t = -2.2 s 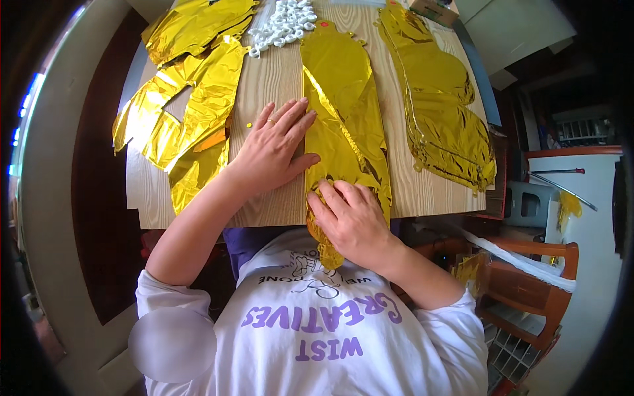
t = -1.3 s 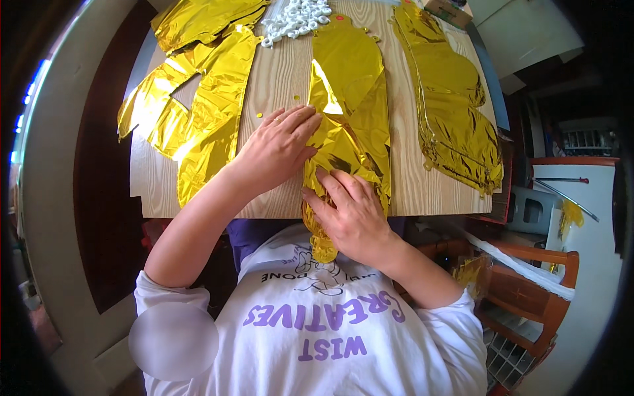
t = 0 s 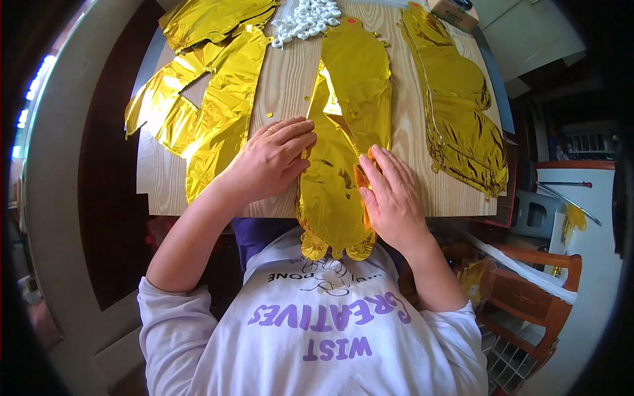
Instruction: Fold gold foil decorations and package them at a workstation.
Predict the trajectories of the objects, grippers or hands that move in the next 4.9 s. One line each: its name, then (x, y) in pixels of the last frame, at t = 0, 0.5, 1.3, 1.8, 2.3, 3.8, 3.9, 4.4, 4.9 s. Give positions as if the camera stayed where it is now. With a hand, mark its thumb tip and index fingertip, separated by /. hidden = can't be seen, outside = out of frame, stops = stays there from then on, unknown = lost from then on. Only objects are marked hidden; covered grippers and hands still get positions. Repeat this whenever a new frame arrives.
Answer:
long folded gold foil balloon bundle: (347, 137) (345, 138) (347, 128) (348, 125) (349, 124) (368, 131) stops
left hand: (304, 163)/(316, 134) (292, 190)/(312, 135) (303, 142)/(311, 111) (312, 83)/(317, 59) (325, 156)/(323, 109) (344, 115)/(338, 75) (344, 107)/(337, 67) (335, 114)/(340, 86) (331, 102)/(330, 85)
right hand: (363, 189)/(365, 157) (363, 190)/(359, 160) (307, 206)/(300, 181) (307, 208)/(299, 182) (347, 178)/(343, 153) (353, 198)/(352, 166) (354, 198)/(353, 166) (332, 197)/(332, 168) (330, 201)/(331, 174)

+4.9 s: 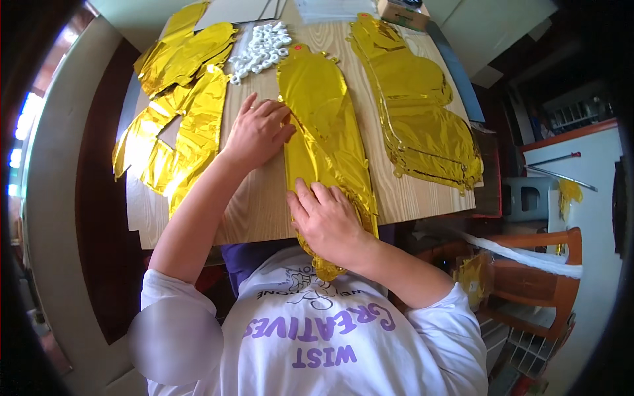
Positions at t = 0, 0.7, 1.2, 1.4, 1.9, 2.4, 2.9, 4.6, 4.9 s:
long folded gold foil balloon bundle: (327, 150) (322, 175) (324, 165) (327, 165) (323, 130) (316, 143) (316, 133) (339, 217) (339, 220)
FALL printed cardboard insert: (236, 9) (236, 9) (236, 9) (236, 9) (236, 9) (233, 13) (231, 10) (338, 168) (335, 172)
left hand: (290, 128)/(287, 112) (350, 145)/(359, 129) (349, 134)/(359, 114) (340, 129)/(346, 97) (317, 166)/(308, 122) (322, 173)/(311, 129) (322, 173)/(309, 128) (283, 237)/(307, 207) (292, 233)/(305, 208)
right hand: (300, 221)/(295, 196) (353, 197)/(354, 172) (367, 219)/(365, 195) (368, 213)/(365, 192) (344, 123)/(349, 120) (252, 24)/(256, 20) (260, 10)/(265, 13) (385, 236)/(376, 223) (385, 228)/(378, 216)

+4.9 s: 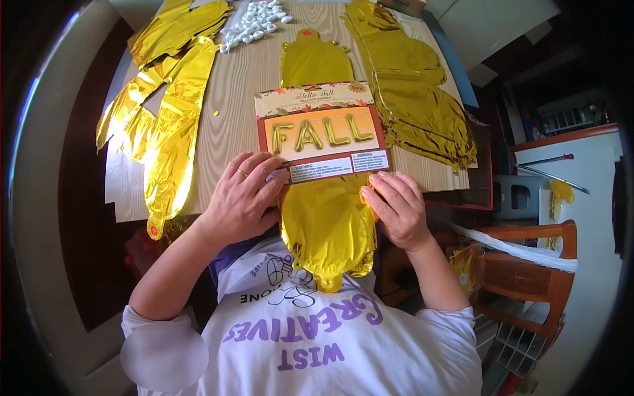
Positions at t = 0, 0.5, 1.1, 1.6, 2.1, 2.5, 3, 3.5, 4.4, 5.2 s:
long folded gold foil balloon bundle: (325, 190) (325, 202) (327, 206) (319, 154) (317, 143) (313, 148) (329, 141) (336, 107) (320, 133) (313, 123)
FALL printed cardboard insert: (322, 134) (322, 146) (318, 147) (320, 143) (319, 139) (314, 144) (321, 149) (319, 180) (324, 155) (315, 146)
left hand: (273, 205)/(288, 175) (269, 205)/(283, 183) (270, 207)/(284, 190) (278, 188)/(273, 171) (295, 231)/(314, 180) (283, 221)/(309, 191) (271, 202)/(275, 170) (292, 214)/(301, 187) (288, 217)/(311, 199) (268, 200)/(294, 186)
right hand: (375, 203)/(367, 188) (377, 192)/(372, 171) (377, 190)/(371, 171) (364, 181)/(375, 145) (363, 179)/(373, 154) (345, 215)/(348, 191) (364, 200)/(365, 187) (387, 179)/(384, 186) (348, 197)/(340, 196) (393, 191)/(385, 183)

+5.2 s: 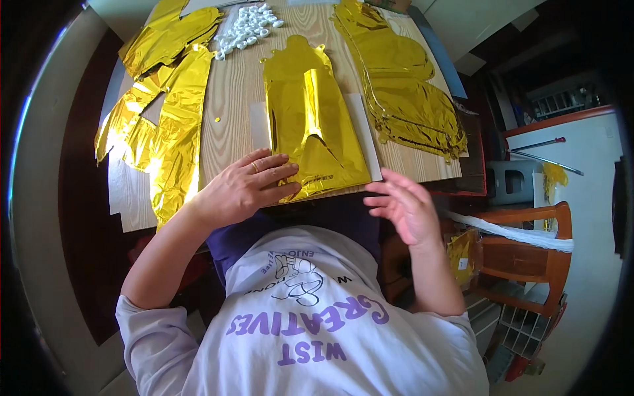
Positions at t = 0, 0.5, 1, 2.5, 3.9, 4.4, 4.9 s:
long folded gold foil balloon bundle: (311, 124) (307, 119) (307, 121) (309, 120) (304, 122) (301, 120) (299, 113)
left hand: (273, 199)/(297, 185) (298, 231)/(322, 185) (288, 236)/(304, 188) (290, 219)/(290, 168) (271, 212)/(270, 179) (296, 211)/(306, 185) (322, 170)/(335, 144)
right hand: (389, 183)/(382, 176) (323, 223)/(317, 186) (349, 201)/(350, 171) (347, 209)/(343, 181) (322, 220)/(304, 192) (324, 219)/(303, 195) (322, 222)/(301, 197)

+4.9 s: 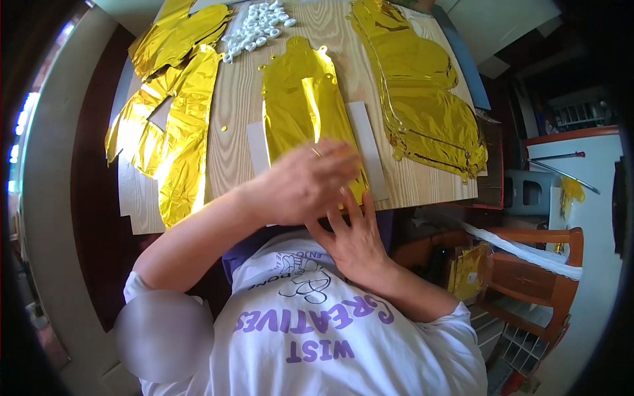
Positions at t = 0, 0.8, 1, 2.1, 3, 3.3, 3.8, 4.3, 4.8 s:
long folded gold foil balloon bundle: (309, 124) (309, 124) (307, 127) (295, 138) (324, 150) (333, 154) (320, 162) (325, 157) (323, 174)
FALL printed cardboard insert: (315, 153) (314, 155) (313, 159) (380, 178) (337, 192) (331, 192) (320, 201) (322, 201) (315, 226)
left hand: (331, 187)/(346, 159) (333, 239)/(329, 174) (318, 230)/(327, 176) (304, 214)/(313, 185) (302, 212)/(290, 157) (298, 223)/(284, 164) (291, 228)/(291, 186) (281, 214)/(295, 184) (253, 204)/(235, 166)
right hand: (329, 237)/(308, 213) (333, 235)/(319, 211) (381, 178)/(387, 162) (412, 184)/(408, 183) (375, 220)/(394, 185) (383, 223)/(390, 190) (380, 220)/(381, 196) (374, 222)/(392, 192) (374, 234)/(387, 194)

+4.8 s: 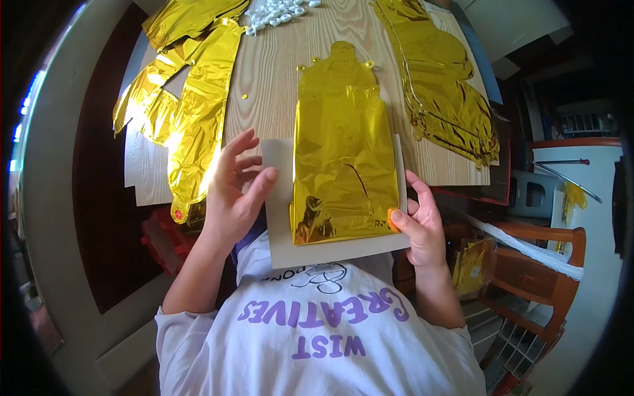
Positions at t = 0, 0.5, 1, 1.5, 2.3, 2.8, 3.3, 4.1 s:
long folded gold foil balloon bundle: (343, 148) (349, 171) (349, 197) (348, 240) (352, 147) (346, 143) (336, 146) (355, 146)
FALL printed cardboard insert: (335, 198) (343, 216) (340, 236) (343, 245) (342, 163) (345, 163) (340, 165) (348, 164)
left hand: (272, 171)/(255, 133) (311, 180)/(282, 122) (299, 210)/(302, 170) (302, 216)/(296, 191) (335, 141)/(324, 91) (351, 166)/(336, 105) (330, 158)/(313, 106) (332, 147)/(337, 103)
right hand: (393, 210)/(405, 173) (395, 198)/(416, 146) (397, 220)/(400, 174) (407, 222)/(405, 204) (379, 122)/(381, 122) (352, 144)/(368, 97) (346, 157)/(363, 108) (305, 215)/(301, 173)

